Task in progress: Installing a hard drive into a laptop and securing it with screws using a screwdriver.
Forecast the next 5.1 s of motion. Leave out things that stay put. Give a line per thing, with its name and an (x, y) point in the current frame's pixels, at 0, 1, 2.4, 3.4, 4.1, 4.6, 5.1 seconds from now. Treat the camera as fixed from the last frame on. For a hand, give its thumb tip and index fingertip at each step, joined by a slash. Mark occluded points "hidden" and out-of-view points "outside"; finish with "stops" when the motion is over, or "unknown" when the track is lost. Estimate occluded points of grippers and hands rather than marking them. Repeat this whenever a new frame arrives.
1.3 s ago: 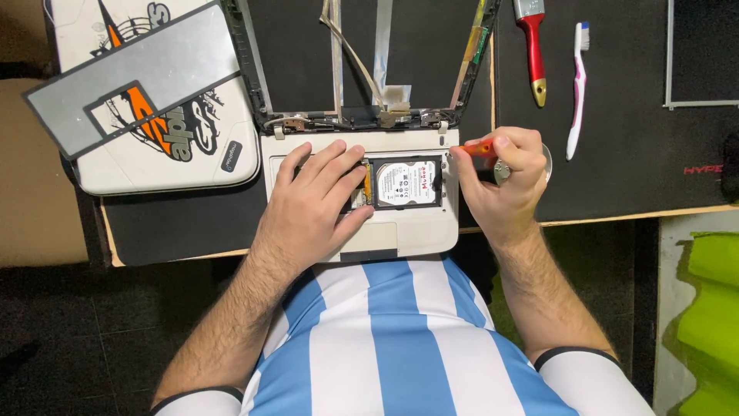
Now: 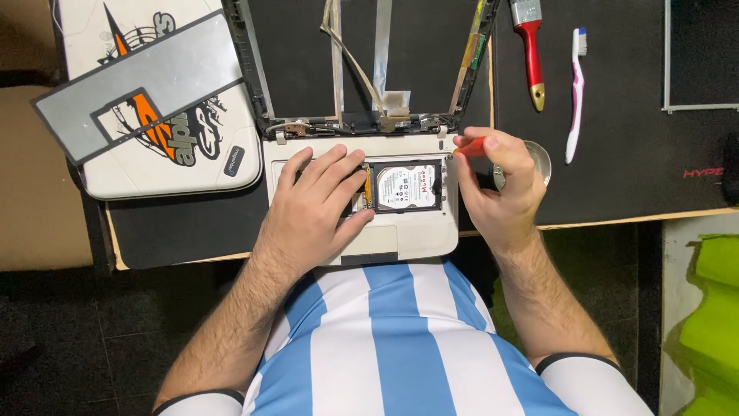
orange-red screwdriver: (472, 148) (444, 220) (558, 163) (518, 172) (407, 176) (404, 181) (413, 184)
left hand: (375, 210)/(365, 175) (376, 208)/(369, 174) (374, 203)/(369, 172) (371, 207)/(366, 173) (365, 203)/(353, 193) (359, 199)/(353, 201) (371, 214)/(356, 192)
right hand: (457, 148)/(483, 138) (427, 223)/(440, 220) (539, 162)/(595, 158) (505, 168)/(565, 165) (397, 180)/(443, 161) (391, 190)/(437, 172) (401, 194)/(450, 176)

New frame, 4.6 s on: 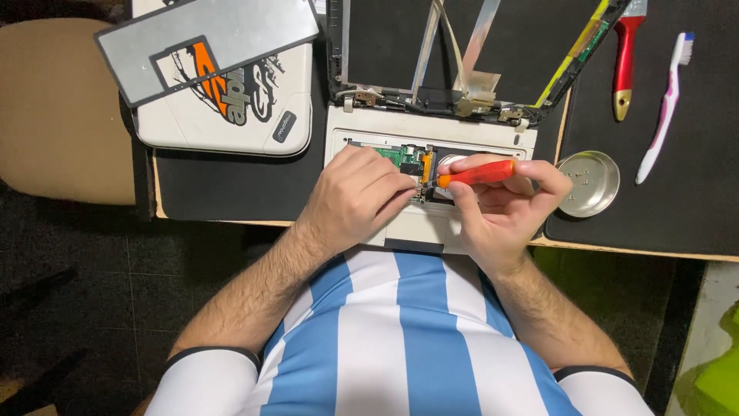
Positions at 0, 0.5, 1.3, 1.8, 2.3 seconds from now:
orange-red screwdriver: (473, 176) (485, 180) (563, 211) (558, 211) (529, 202)
left hand: (417, 186)/(409, 186) (426, 203)/(414, 178) (417, 190)/(414, 180) (418, 189)/(413, 182) (401, 176)/(401, 186)
right hand: (455, 182)/(516, 172) (466, 188)/(534, 179) (541, 212)/(619, 207) (539, 212)/(609, 208) (511, 210)/(583, 196)

